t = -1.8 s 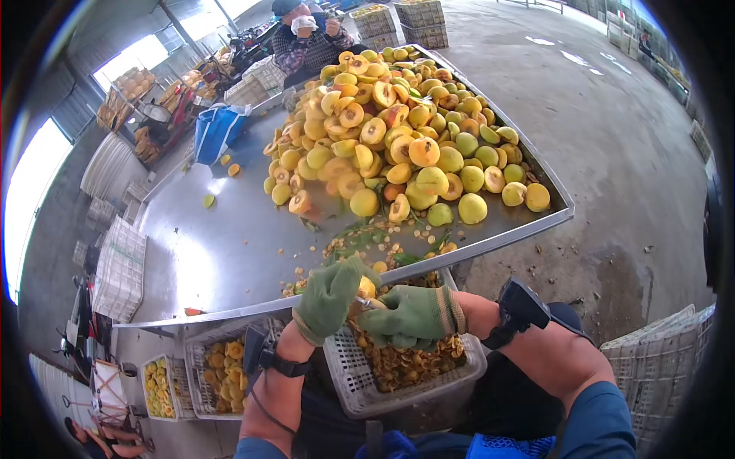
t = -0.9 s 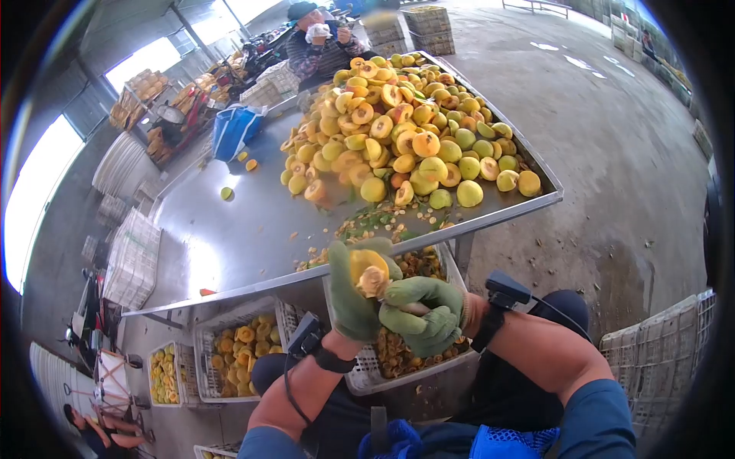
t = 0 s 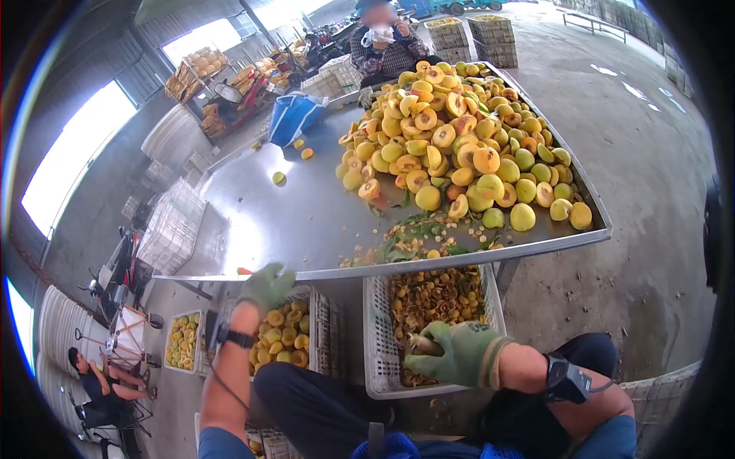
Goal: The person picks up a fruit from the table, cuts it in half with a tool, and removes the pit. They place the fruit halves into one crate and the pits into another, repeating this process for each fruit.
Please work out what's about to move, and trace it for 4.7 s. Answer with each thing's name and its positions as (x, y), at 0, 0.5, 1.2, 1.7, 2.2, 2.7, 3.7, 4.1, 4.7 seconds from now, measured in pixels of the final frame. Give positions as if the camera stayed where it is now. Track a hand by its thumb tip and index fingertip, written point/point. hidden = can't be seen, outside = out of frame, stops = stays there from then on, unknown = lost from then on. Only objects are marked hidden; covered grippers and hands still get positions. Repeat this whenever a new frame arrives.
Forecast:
metal pitting tool with wooden handle: (420, 343) (435, 291) (435, 226) (421, 251) (418, 256) (418, 262) (418, 273) (414, 278) (424, 275)
yellow peach half: (370, 189) (382, 201) (410, 228) (405, 244) (405, 243) (406, 242) (411, 253) (409, 261) (420, 257)
left hand: (291, 273)/(280, 269) (391, 190)/(368, 175) (401, 240)/(404, 213) (392, 244)/(405, 223) (404, 241)/(409, 229) (404, 244)/(406, 227) (411, 249)/(422, 241) (395, 246)/(415, 243) (405, 249)/(418, 240)
right hand: (415, 365)/(427, 353) (435, 298)/(450, 300) (415, 229)/(421, 235) (418, 259)/(431, 255) (418, 265)/(429, 260) (412, 274)/(417, 273) (411, 283)/(408, 292) (408, 294)/(410, 309) (418, 295)/(417, 306)

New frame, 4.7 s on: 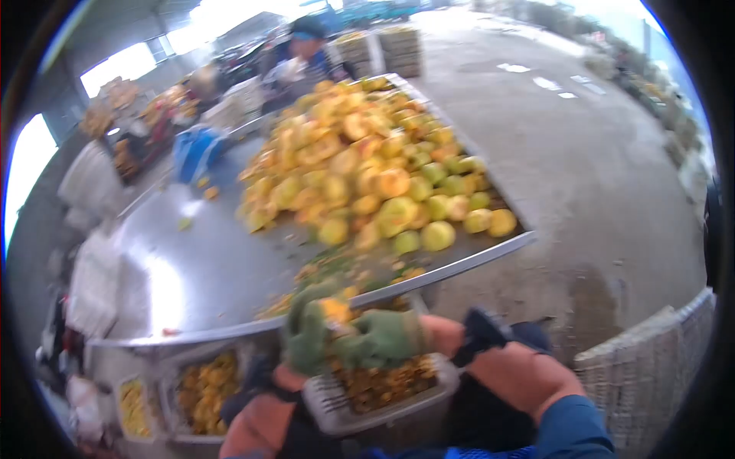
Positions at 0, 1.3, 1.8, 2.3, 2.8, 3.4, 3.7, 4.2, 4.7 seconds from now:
metal pitting tool with wooden handle: (341, 328) (341, 357) (348, 363) (407, 382) (391, 299) (340, 285) (337, 300) (339, 304) (334, 307)
yellow peach half: (333, 311) hidden (275, 367) hidden hidden hidden hidden hidden hidden
yellow peach half: (333, 231) (333, 231) (333, 231) (333, 231) (321, 234) (315, 288) (319, 293) (325, 300) (315, 293)
left hand: (315, 305)/(328, 290) (291, 332)/(298, 322) (259, 346)/(279, 349) (299, 266)/(287, 256) (319, 238)/(322, 226) (311, 294)/(318, 274) (313, 291)/(325, 277) (321, 291)/(335, 283) (318, 287)/(326, 283)
right hand: (339, 351)/(342, 359) (334, 365)/(344, 378) (339, 385)/(344, 384) (365, 422)/(349, 376) (374, 328)/(364, 323) (334, 297)/(348, 299) (333, 312)/(347, 306) (338, 317)/(351, 309) (334, 321)/(341, 312)

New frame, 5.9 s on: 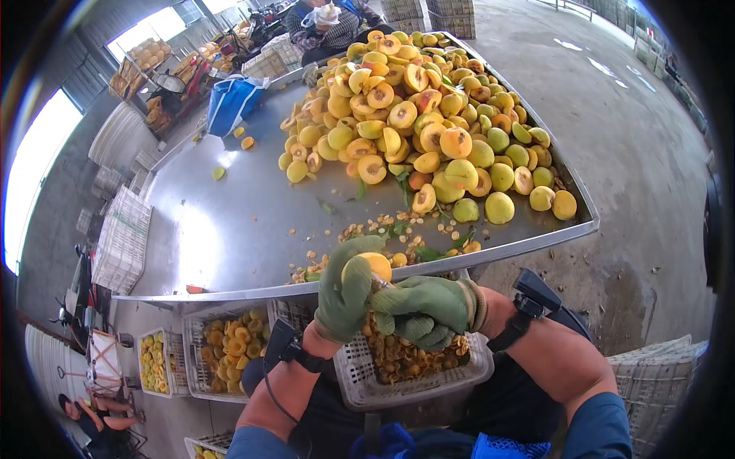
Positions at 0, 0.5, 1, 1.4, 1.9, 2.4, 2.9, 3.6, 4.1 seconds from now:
metal pitting tool with wooden handle: (381, 285) (388, 299) hidden hidden hidden hidden (418, 380) (386, 351) (406, 343)
yellow peach half: (370, 270) (376, 281) (404, 308) (433, 324) (441, 321) (435, 341) (360, 337) hidden hidden
left hand: (362, 263)/(373, 245) (367, 276)/(381, 267) (390, 284)/(403, 285) (402, 310)/(422, 281) (431, 314)/(438, 272) (427, 337)/(432, 286) (327, 309)/(381, 294) (192, 339)/(194, 338) (289, 354)/(284, 350)
right hand: (376, 296)/(388, 329) (377, 324)/(389, 333) (391, 329)/(391, 335) (431, 338)/(415, 349) (463, 266)/(427, 287) (425, 357)/(444, 391) (405, 361)/(414, 408) (386, 356)/(413, 368) (405, 355)/(429, 359)

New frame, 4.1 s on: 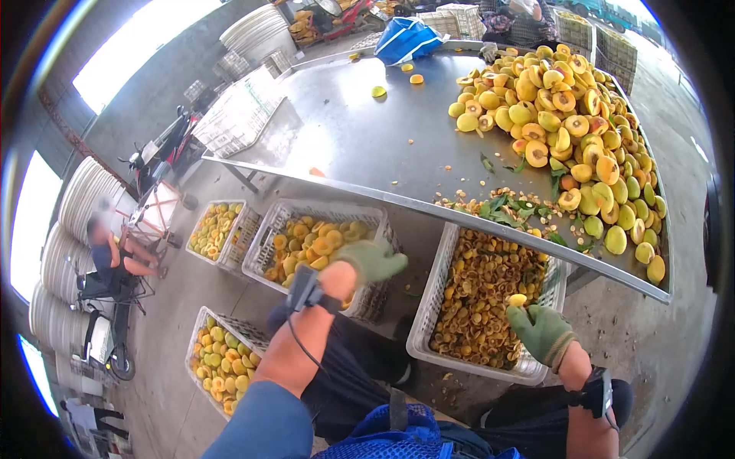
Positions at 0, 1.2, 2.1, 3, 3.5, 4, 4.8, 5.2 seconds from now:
metal pitting tool with wooden handle: (519, 303) (586, 245) (586, 217) (549, 223) (544, 230) (542, 233) (534, 242) (537, 245)
yellow peach half: (570, 200) (576, 195) (558, 215) (518, 204) (527, 221) (528, 223) (528, 228) (535, 228)
left hand: (407, 266)/(395, 262) (584, 207)/(572, 186) (559, 231)/(566, 178) (518, 181)/(532, 185) (530, 196)/(541, 203) (534, 209)/(540, 208) (532, 210)/(539, 213) (540, 215)/(546, 209)
right hand: (517, 311)/(524, 329) (576, 249)/(578, 257) (579, 227)/(566, 232) (540, 228)/(548, 235) (539, 236)/(546, 233) (539, 246)/(549, 240) (533, 255)/(529, 247) (534, 256)/(529, 253)

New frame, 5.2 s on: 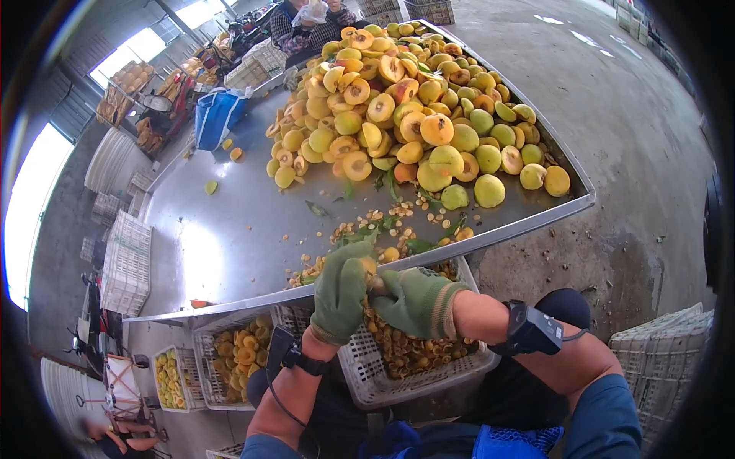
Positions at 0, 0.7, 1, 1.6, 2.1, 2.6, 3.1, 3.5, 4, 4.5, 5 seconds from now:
metal pitting tool with wooden handle: (377, 286) (374, 294) (379, 291) (375, 293) (371, 301) (362, 305) (398, 343) (390, 353) (430, 239) (401, 209) (368, 265)
yellow peach half: (367, 269) (363, 277) (368, 277) (366, 276) (365, 279) (363, 279) (279, 341) hidden hidden hidden hidden
yellow peach half: (357, 165) (357, 165) (357, 165) (357, 165) (357, 165) (357, 165) (357, 165) (357, 165) (362, 166) (363, 235) (347, 260)
left hand: (353, 266)/(362, 249) (352, 269)/(363, 256) (349, 262)/(371, 250) (347, 264)/(365, 254) (348, 265)/(363, 255) (336, 267)/(367, 253) (278, 328)/(278, 318) (281, 263)/(275, 256) (372, 164)/(358, 161) (326, 226)/(355, 209) (314, 245)/(346, 230)
right hand: (378, 302)/(375, 296) (370, 312)/(374, 313) (373, 309)/(376, 308) (370, 308)/(373, 307) (361, 320)/(370, 330) (367, 313)/(374, 346) (396, 348)/(423, 356) (387, 370)/(404, 358) (419, 252)/(431, 257) (376, 217)/(379, 230) (369, 277)/(378, 264)

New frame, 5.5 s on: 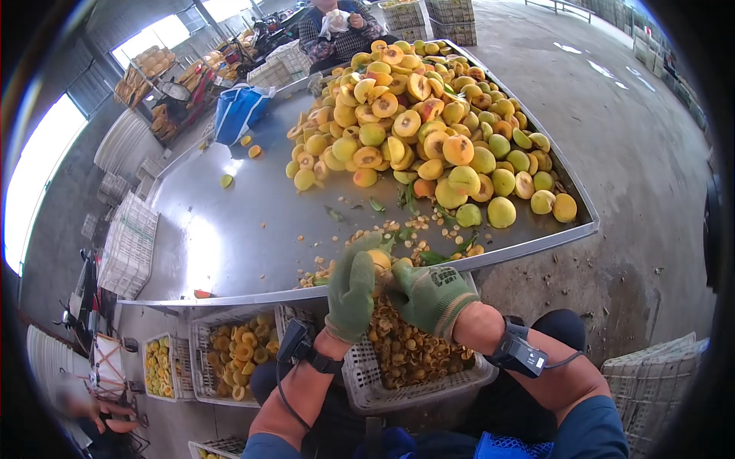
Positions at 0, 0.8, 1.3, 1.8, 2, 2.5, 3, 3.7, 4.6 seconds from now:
metal pitting tool with wooden handle: (392, 279) (385, 289) (383, 284) (389, 286) (392, 279) (391, 291) (394, 348) (395, 397) (418, 231)
yellow peach half: (378, 265) (376, 268) (374, 264) (384, 268) (377, 263) (383, 274) (344, 299) hidden hidden
yellow peach half: (365, 177) (365, 177) (365, 177) (365, 177) (365, 177) (365, 177) (365, 177) (365, 177) (390, 263)
left hand: (364, 256)/(377, 241) (364, 262)/(373, 246) (351, 258)/(372, 240) (372, 254)/(387, 242) (368, 261)/(370, 232) (371, 273)/(382, 247) (315, 281)/(351, 267) (272, 259)/(270, 257) (388, 237)/(393, 230)
right hand: (392, 293)/(399, 279) (383, 307)/(380, 304) (380, 302)/(381, 308) (387, 308)/(390, 312) (388, 305)/(395, 319) (386, 316)/(394, 333) (391, 366)/(400, 387) (396, 423)/(397, 402) (402, 234)/(406, 251)

